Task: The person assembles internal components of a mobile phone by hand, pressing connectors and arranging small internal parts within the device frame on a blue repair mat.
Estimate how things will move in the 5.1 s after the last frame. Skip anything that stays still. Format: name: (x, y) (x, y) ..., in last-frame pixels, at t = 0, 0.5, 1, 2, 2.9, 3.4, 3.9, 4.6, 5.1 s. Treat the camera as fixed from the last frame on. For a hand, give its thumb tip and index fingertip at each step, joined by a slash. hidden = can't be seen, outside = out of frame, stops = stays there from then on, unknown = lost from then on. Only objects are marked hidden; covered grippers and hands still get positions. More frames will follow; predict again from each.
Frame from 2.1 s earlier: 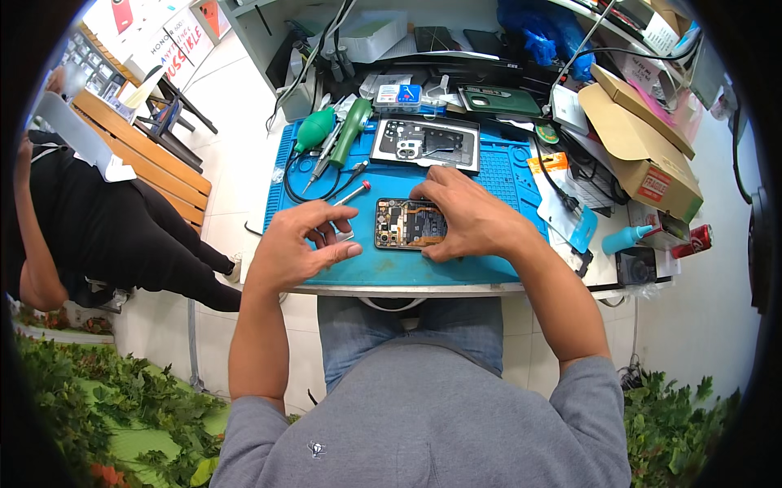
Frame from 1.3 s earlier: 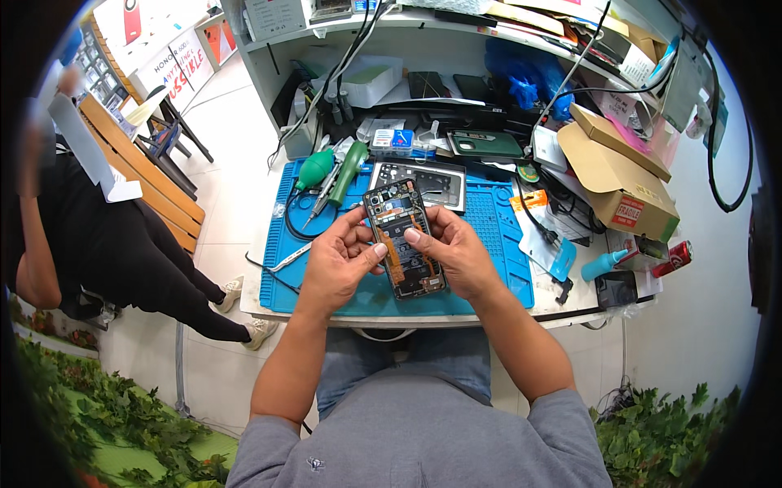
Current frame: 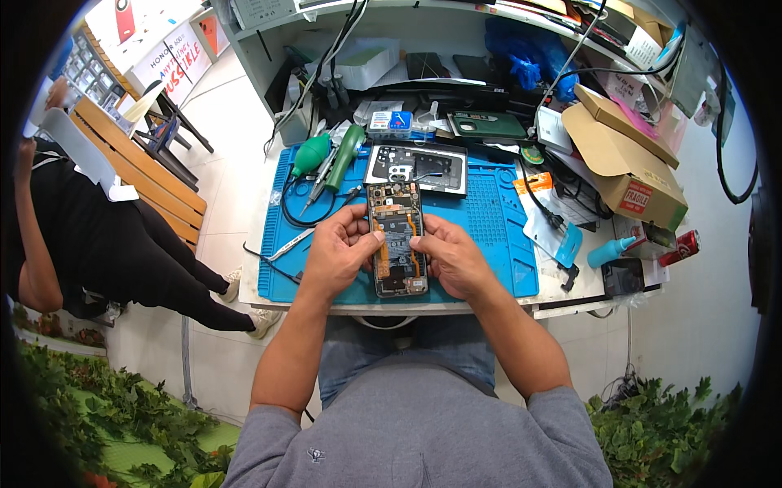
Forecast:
opened phone with exposed internals: (397, 239) (402, 243) (401, 240) (402, 242) (402, 247) (402, 247) (405, 248) (404, 255) (406, 255)
left hand: (383, 232)/(379, 207) (384, 225)/(386, 216) (392, 239)/(388, 214) (393, 244)/(388, 212) (380, 236)/(386, 225) (383, 234)/(388, 228) (371, 238)/(379, 189) (381, 242)/(411, 215) (375, 244)/(410, 210)
right hand: (411, 240)/(394, 222) (411, 224)/(396, 225) (419, 217)/(400, 226) (405, 246)/(398, 224) unknown

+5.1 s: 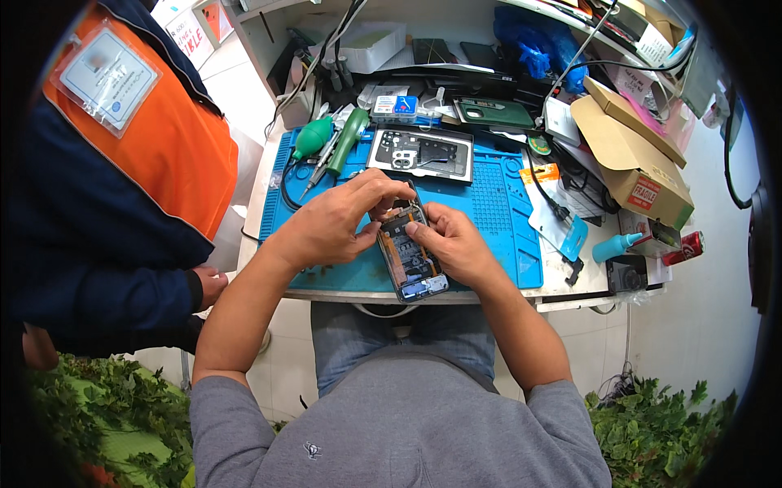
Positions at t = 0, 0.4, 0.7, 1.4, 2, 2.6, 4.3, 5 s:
opened phone with exposed internals: (408, 242) (413, 246) (419, 245) (415, 232) (403, 220) (401, 220) (405, 219) (401, 230)
left hand: (376, 229)/(414, 194) (384, 231)/(420, 212) (381, 238)/(420, 227) (374, 215)/(390, 182) (385, 218)/(382, 197) (385, 216)/(385, 197) (404, 222)/(391, 195) (398, 233)/(381, 196)
right hand: (406, 224)/(399, 224) (406, 228)/(398, 227) (408, 222)/(401, 228) (410, 219)/(402, 220) (413, 215)/(399, 200) (416, 224)/(401, 206) (406, 224)/(403, 203) (406, 238)/(419, 206)

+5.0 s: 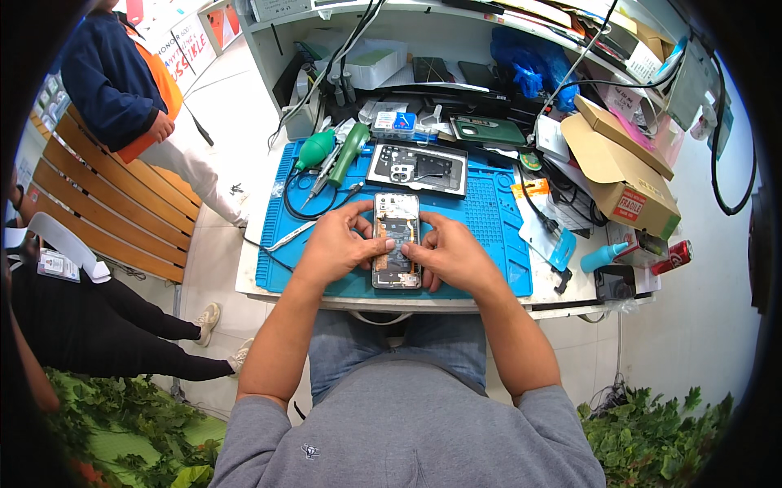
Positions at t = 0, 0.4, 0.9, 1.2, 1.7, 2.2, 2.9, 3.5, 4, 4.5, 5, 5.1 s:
left hand: (394, 243)/(378, 208) (392, 243)/(375, 212) (387, 247)/(369, 215) (386, 245)/(372, 218) (385, 224)/(374, 209) (370, 223)/(368, 214) (369, 234)/(368, 216) (375, 238)/(378, 226) (377, 237)/(380, 221) (371, 229)/(370, 220) (387, 216)/(404, 198) (383, 211)/(401, 191)
right hand: (402, 248)/(414, 218) (401, 251)/(416, 218) (406, 254)/(416, 214) (406, 255)/(416, 219) (409, 260)/(410, 245) (408, 259)/(409, 246) (409, 258)/(410, 249) stops

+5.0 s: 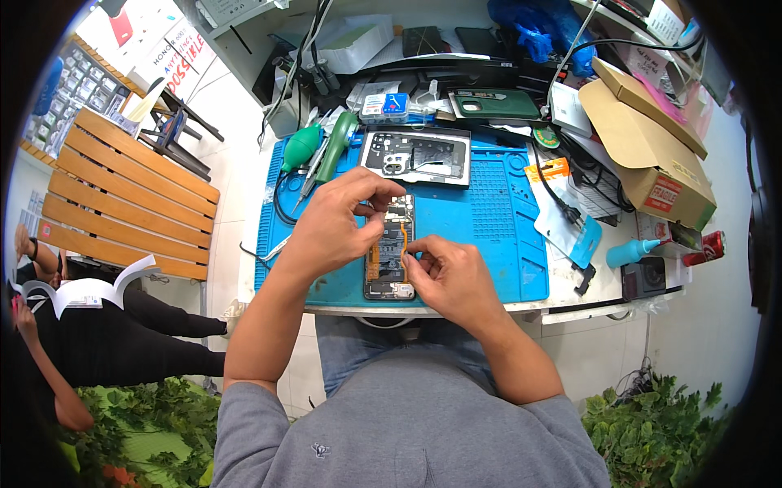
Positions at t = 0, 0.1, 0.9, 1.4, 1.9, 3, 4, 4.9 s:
left hand: (379, 216)/(396, 194) (374, 211)/(392, 187) (355, 244)/(361, 224) (380, 273)/(386, 247) (377, 257)/(376, 232) (364, 273)/(383, 255) (367, 279)/(393, 258) (360, 270)/(371, 258)
right hand: (409, 262)/(410, 256) (410, 260)/(410, 255) (427, 260)/(421, 259) (414, 268)/(400, 246) (407, 269)/(403, 230) (423, 296)/(407, 272) (439, 283)/(415, 262) (436, 269)/(409, 234)

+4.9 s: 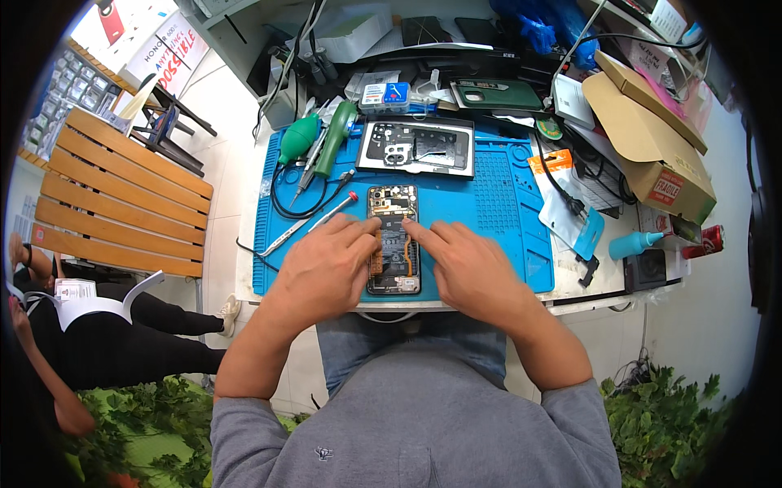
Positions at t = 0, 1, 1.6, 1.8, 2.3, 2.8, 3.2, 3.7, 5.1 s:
left hand: (362, 264)/(374, 252) (365, 260)/(375, 244) (349, 245)/(357, 226) (355, 238)/(364, 215) (365, 236)/(372, 207) (373, 215)/(363, 209) (364, 214)/(357, 209) (359, 264)/(353, 257) (372, 267)/(364, 267)
right hand: (441, 262)/(413, 227) (425, 251)/(406, 222) (443, 267)/(418, 231) stops

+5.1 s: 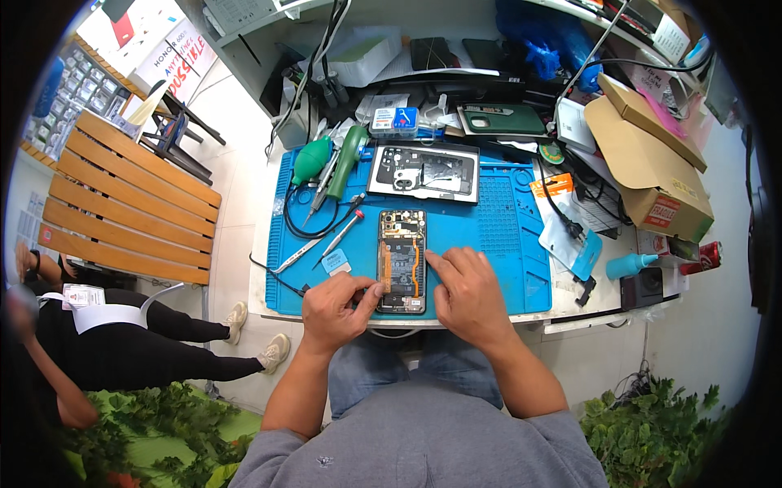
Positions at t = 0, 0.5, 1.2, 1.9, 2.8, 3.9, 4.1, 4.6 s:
left hand: (381, 284)/(373, 284) (382, 285)/(375, 285) (388, 206)/(385, 197) (388, 208)/(385, 204) (386, 204)/(388, 199) (378, 209)/(375, 200) (369, 298)/(366, 289) (411, 360)/(409, 346)
right hand: (443, 284)/(431, 253) (444, 287)/(432, 254) (440, 290)/(429, 259) (438, 289)/(430, 258) (441, 290)/(430, 258) (445, 283)/(431, 256) (447, 279)/(432, 256) (424, 237)/(426, 233)

